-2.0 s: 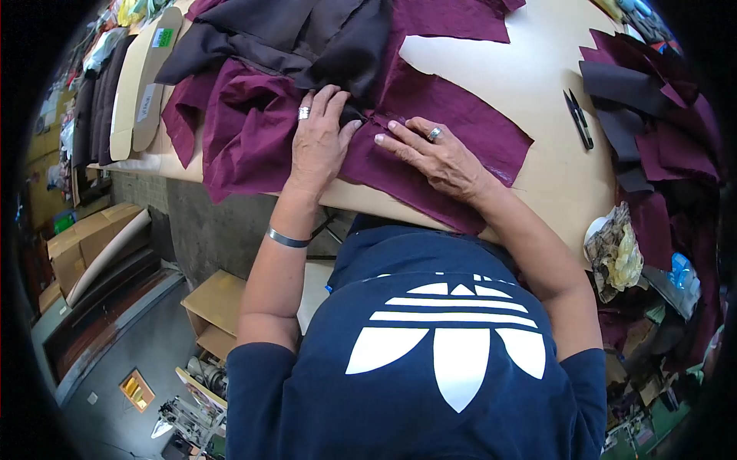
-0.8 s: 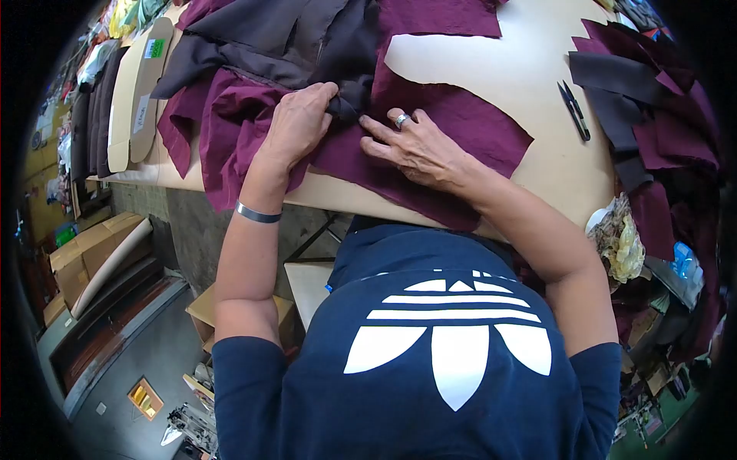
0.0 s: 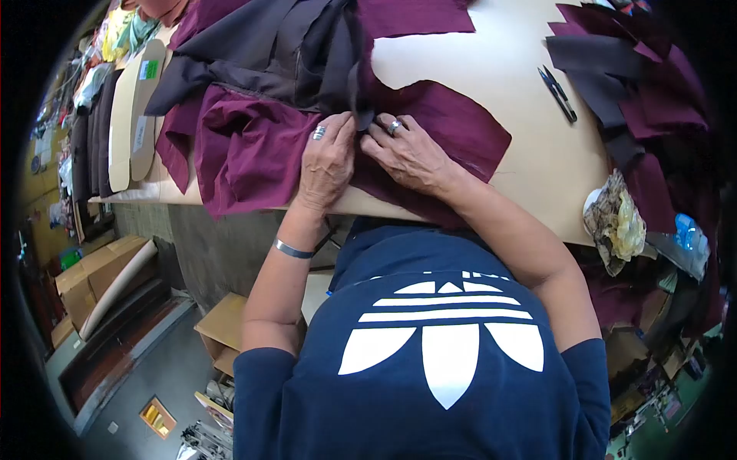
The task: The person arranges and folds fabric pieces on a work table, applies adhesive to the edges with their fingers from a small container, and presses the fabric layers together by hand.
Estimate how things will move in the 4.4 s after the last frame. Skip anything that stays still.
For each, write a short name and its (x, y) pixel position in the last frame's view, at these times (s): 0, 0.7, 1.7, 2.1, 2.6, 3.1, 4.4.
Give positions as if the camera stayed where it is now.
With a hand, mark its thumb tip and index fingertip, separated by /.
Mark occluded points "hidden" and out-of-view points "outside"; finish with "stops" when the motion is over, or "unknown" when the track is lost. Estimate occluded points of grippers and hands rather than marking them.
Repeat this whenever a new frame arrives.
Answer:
maroon garment piece with dark gray lining: (317, 103) (323, 114) (319, 112) (325, 109) (334, 114) (331, 122) (334, 125)
left hand: (351, 140)/(361, 117) (389, 170)/(398, 146) (359, 121)/(356, 160) (369, 117)/(377, 161) (373, 157)/(371, 175) (386, 161)/(384, 170) (412, 169)/(415, 166)
right hand: (379, 154)/(370, 139) (482, 198)/(467, 179) (478, 93)/(478, 45) (478, 109)/(479, 64) (484, 91)/(482, 68) (486, 98)/(479, 78) (503, 118)/(500, 95)

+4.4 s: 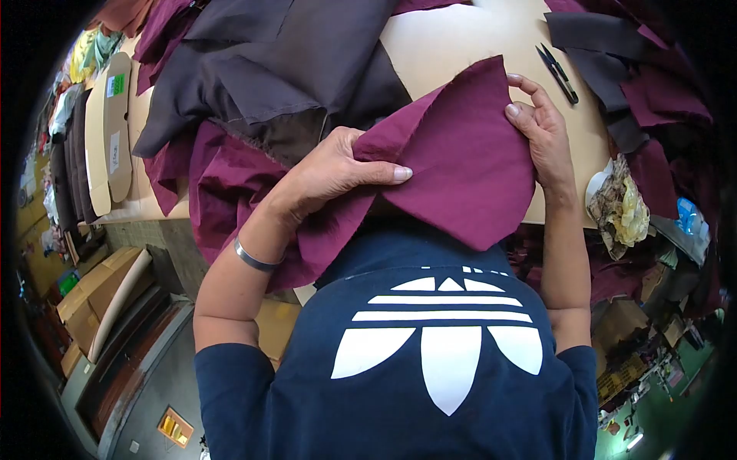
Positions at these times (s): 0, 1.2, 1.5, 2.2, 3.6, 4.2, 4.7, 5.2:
maroon garment piece with dark gray lining: (317, 127) (350, 115) (338, 114) (348, 107) (353, 114) stops
left hand: (411, 174)/(413, 166) (422, 206)/(428, 163) (415, 151)/(418, 108) (445, 136)/(450, 126) (455, 135)/(453, 130) (454, 136)/(454, 127) (460, 137)/(461, 132) (458, 138)/(460, 133)
right hand: (506, 105)/(501, 79) (515, 154)/(514, 118) (476, 110)/(475, 74) (483, 97)/(480, 65) (475, 93)/(467, 67) stops

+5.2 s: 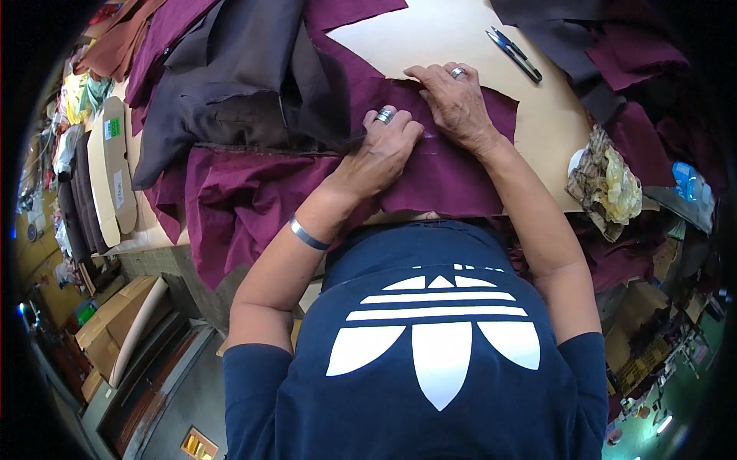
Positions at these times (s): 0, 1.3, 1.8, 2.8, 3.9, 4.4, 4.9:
left hand: (413, 140)/(415, 134) (428, 126)/(424, 121) (402, 129)/(406, 120) (392, 136)/(402, 124) (401, 168)/(415, 146) (404, 177)/(416, 148) (402, 180)/(417, 149)
right hand: (426, 91)/(410, 72) (436, 78)/(420, 55) (434, 79)/(419, 58) (434, 77)/(419, 59) (434, 78)/(421, 58) (425, 89)/(401, 54) (420, 89)/(386, 53)

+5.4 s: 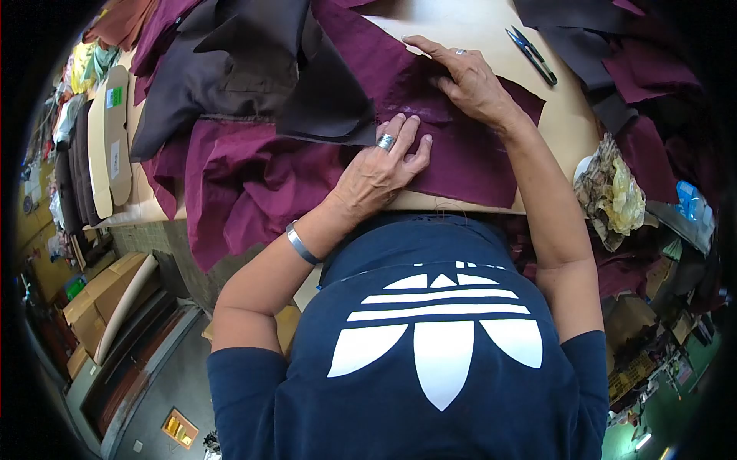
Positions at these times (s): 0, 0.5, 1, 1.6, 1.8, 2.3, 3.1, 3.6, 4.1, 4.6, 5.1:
maroon garment piece with dark gray lining: (317, 120) (317, 120) (320, 118) (323, 115) (323, 116) (324, 117) (325, 116) (318, 117) (313, 116) (308, 112) (274, 107)
left hand: (405, 160)/(429, 136) (400, 157)/(426, 133) (422, 167)/(438, 141) (422, 165)/(440, 142) (423, 166)/(441, 143) (424, 167)/(440, 143) (410, 153)/(408, 128) (397, 151)/(398, 131) (377, 142)/(380, 124) (393, 168)/(397, 116) (342, 96)/(346, 117)
right hand: (434, 78)/(406, 36) (432, 77)/(407, 41) (435, 75)/(412, 34) (435, 75)/(412, 36) (436, 75)/(411, 36) (435, 76)/(411, 39) (436, 77)/(412, 40) (449, 142)/(427, 111) (429, 145)/(416, 109) (515, 165)/(512, 127) (494, 146)/(510, 96)

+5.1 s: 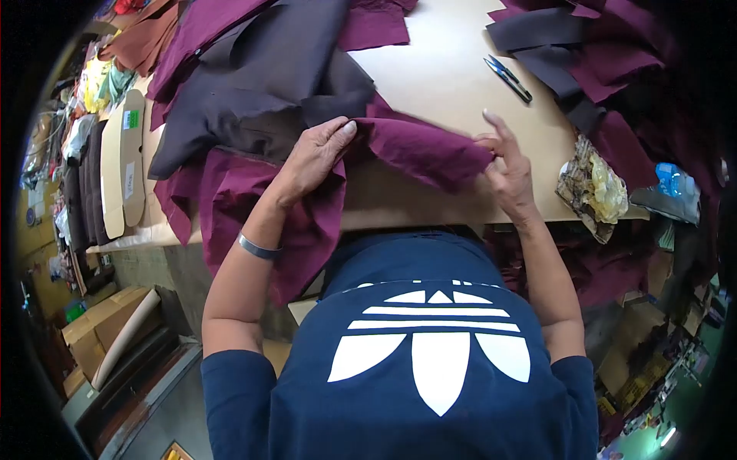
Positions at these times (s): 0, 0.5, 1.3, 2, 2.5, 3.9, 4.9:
maroon garment piece with dark gray lining: (294, 132) (297, 144) (304, 142) (303, 147) (312, 143) (269, 167) (300, 100)
black thread snips: (509, 79) (509, 79) (509, 79) (509, 79) (496, 69) (516, 104) (516, 104)
left hand: (351, 124)/(354, 143) (357, 144)/(368, 141) (375, 176)/(384, 166) (374, 184)/(379, 143) (388, 166)/(386, 130) (377, 208)/(365, 142) (358, 175)/(372, 159)
right hand: (481, 159)/(489, 113) (468, 92)/(462, 74) (479, 95)/(472, 73) (458, 98)/(456, 81) (499, 79)/(500, 69) (442, 139)/(410, 85) (446, 107)/(446, 75)

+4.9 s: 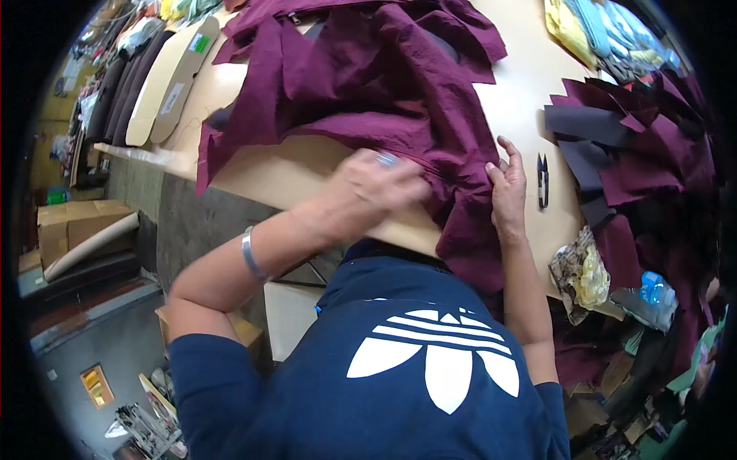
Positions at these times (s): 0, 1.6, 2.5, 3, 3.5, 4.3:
maroon garment piece with dark gray lining: (368, 103) (288, 81) (339, 9) outside outside outside
left hand: (400, 189)/(418, 181) (178, 80)/(199, 66) unknown
right hand: (487, 162)/(497, 136) (434, 17)/outside unknown

